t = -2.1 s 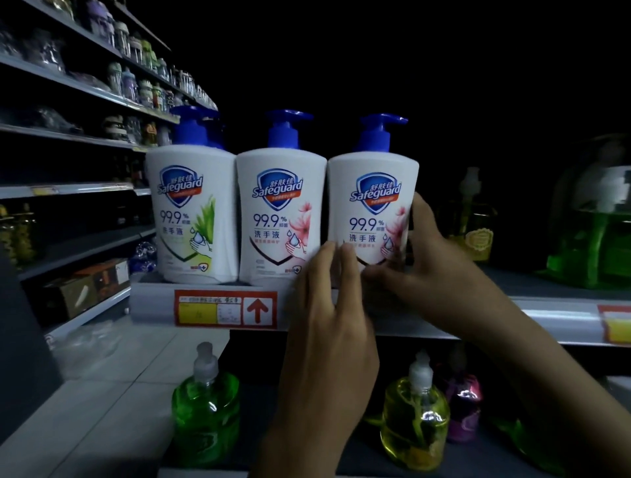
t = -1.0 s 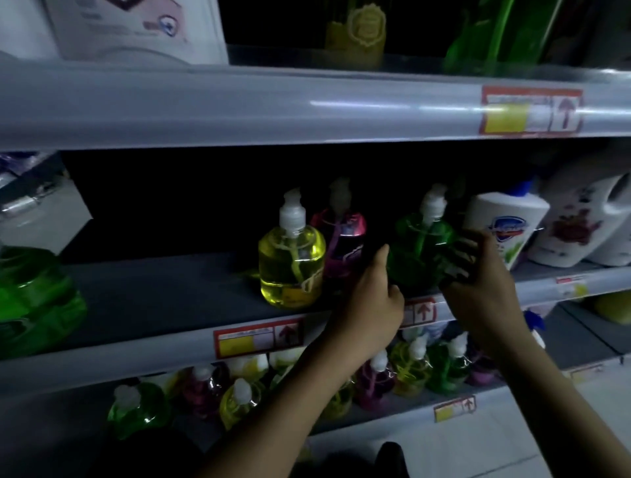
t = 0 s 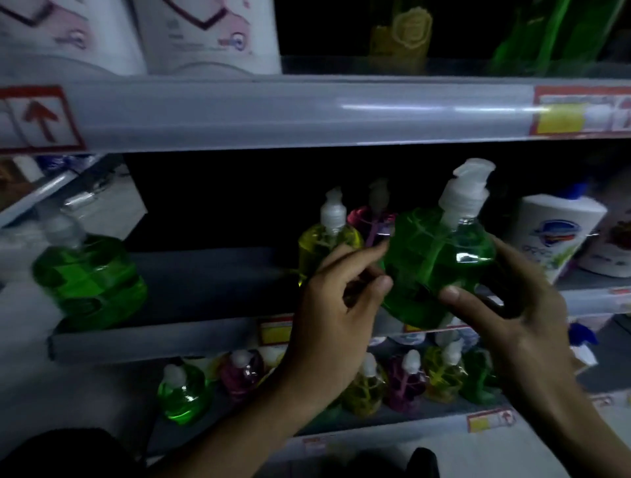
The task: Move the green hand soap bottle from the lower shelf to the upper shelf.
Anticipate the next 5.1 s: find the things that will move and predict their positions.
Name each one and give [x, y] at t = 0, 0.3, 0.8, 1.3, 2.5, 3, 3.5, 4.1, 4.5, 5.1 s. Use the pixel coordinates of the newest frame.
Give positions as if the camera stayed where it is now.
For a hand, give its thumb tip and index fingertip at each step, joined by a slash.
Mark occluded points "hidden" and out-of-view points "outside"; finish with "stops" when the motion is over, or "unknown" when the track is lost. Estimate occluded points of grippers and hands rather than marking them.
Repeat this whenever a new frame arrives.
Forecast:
green hand soap pump bottle: [437, 261] [210, 265] [154, 261] [123, 234] [128, 234] stops
green hand soap pump bottle: [183, 396] [183, 396] [183, 396] [183, 396] [178, 397] [188, 404] [198, 411] [198, 280] [219, 255] [227, 257]
left hand: [388, 275]/[392, 237] [232, 295]/[206, 221] [104, 288]/[20, 226] [104, 284]/[48, 241] [165, 438]/[179, 400] unknown
right hand: [433, 289]/[468, 227] [252, 302]/[288, 198] [160, 274]/[194, 220] [136, 248]/[129, 247] [202, 442]/[196, 425] unknown

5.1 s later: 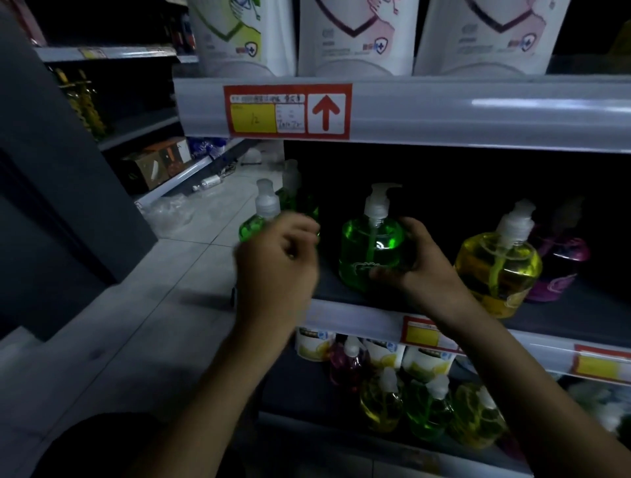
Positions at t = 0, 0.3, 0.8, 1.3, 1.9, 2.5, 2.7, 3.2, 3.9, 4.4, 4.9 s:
green hand soap pump bottle: [374, 250] [361, 242] [342, 228] [332, 219] stops
green hand soap pump bottle: [429, 409] [429, 409] [429, 409] [429, 409] [431, 412] [443, 448] [446, 396] [381, 273] [353, 253] [340, 254] [334, 253]
left hand: [300, 236]/[317, 221] [299, 253]/[265, 208] [297, 256]/[269, 207] [378, 342]/[380, 340] [418, 422]/[419, 384] outside/[455, 438] [444, 440]/[451, 369] [373, 275]/[385, 267] [330, 271]/[319, 223] [297, 249]/[252, 191] [292, 254]/[263, 201]
right hand: [370, 269]/[388, 216] [357, 257]/[377, 213] [339, 244]/[357, 220] [441, 400]/[427, 387] [428, 392]/[431, 388] [444, 426]/[440, 405] [461, 333]/[447, 332] [417, 297]/[393, 262] [351, 279]/[380, 217] [323, 275]/[358, 189] [324, 272]/[337, 205]

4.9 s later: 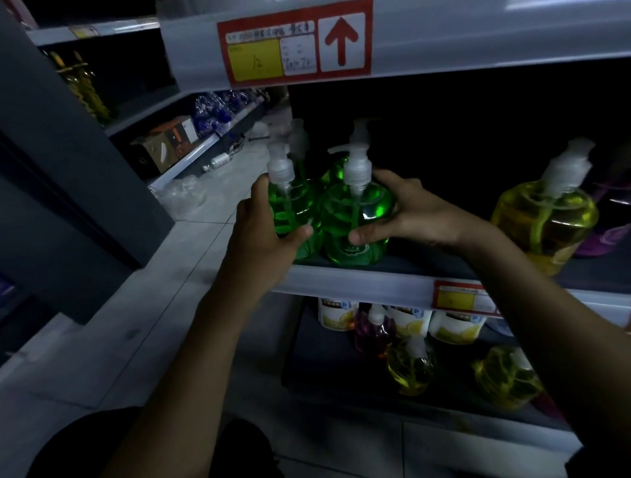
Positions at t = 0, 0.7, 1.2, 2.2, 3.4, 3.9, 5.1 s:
green hand soap pump bottle: outside outside outside outside [431, 195] [419, 189] [501, 174]
left hand: [311, 223]/[275, 167] [520, 396]/[518, 405] outside outside [380, 243]/[395, 186] [376, 242]/[389, 194] [523, 256]/[515, 190]
right hand: [347, 239]/[356, 166] [574, 451]/[580, 434] outside outside [412, 212]/[447, 178] [424, 211]/[433, 183] [562, 258]/[597, 204]

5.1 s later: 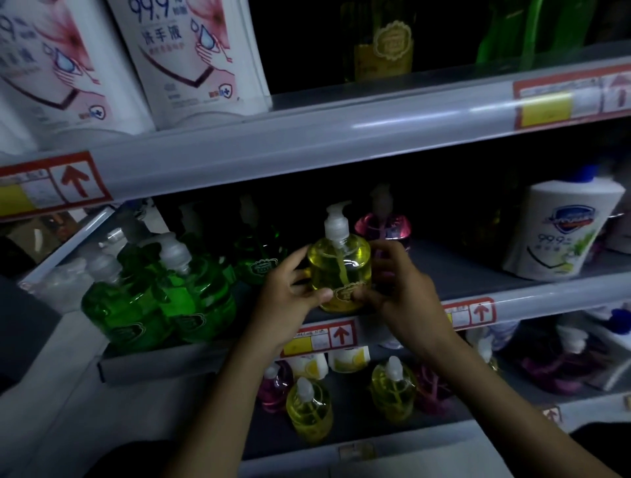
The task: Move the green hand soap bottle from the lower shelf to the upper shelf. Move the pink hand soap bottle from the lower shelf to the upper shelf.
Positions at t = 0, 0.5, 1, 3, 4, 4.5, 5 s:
yellow hand soap pump bottle: [340, 271] [419, 204] outside [469, 9] stops
green hand soap pump bottle: [532, 32] [532, 32] [532, 32] [395, 247] [284, 283] [250, 288] [257, 286]
left hand: [331, 295]/[317, 242] [411, 259]/[368, 139] outside [366, 278]/[353, 203] [179, 288]/[180, 261] [239, 305]/[212, 261] [239, 305]/[213, 271]
right hand: [354, 292]/[364, 246] [416, 282]/[506, 151] outside [433, 281]/[419, 210] [286, 304]/[281, 235] [276, 236]/[269, 237] [259, 239]/[266, 237]

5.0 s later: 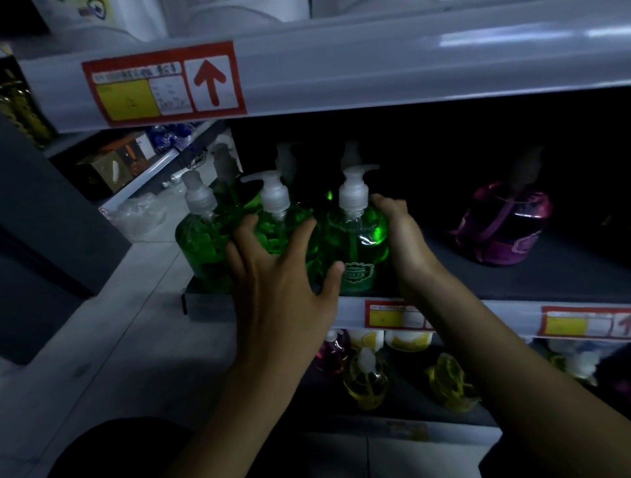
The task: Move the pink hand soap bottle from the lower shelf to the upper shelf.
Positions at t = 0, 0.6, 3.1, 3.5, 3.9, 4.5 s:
green hand soap pump bottle: [354, 246] [335, 246] stops
left hand: [342, 264]/[315, 221] outside outside outside outside [531, 366]/[520, 375]
right hand: [369, 193]/[365, 194] outside outside outside outside [630, 377]/[617, 366]

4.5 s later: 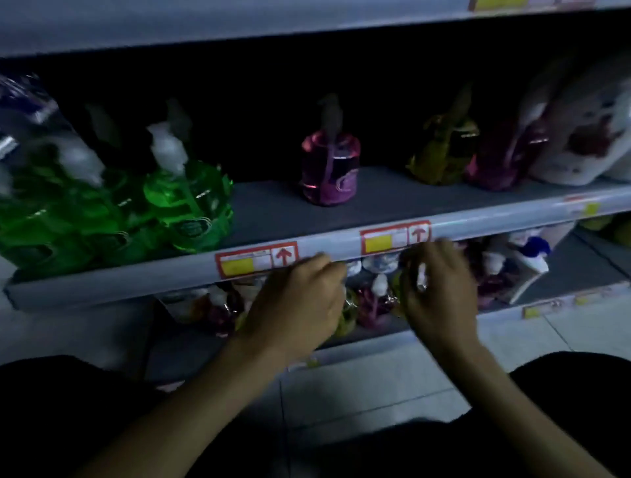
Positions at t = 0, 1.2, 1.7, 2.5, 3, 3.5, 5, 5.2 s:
white Safeguard bottle with pink flower label: [525, 271] [518, 270] [536, 287] [440, 219] outside outside outside hidden
left hand: [337, 276]/[336, 286] [491, 299]/[503, 290] [500, 300]/[509, 280] [455, 259]/[465, 197] outside outside [311, 178]/[310, 143] [329, 170]/[311, 142]
right hand: [404, 269]/[400, 264] [509, 265]/[539, 252] [533, 286]/[548, 251] [489, 163]/[498, 103] unknown

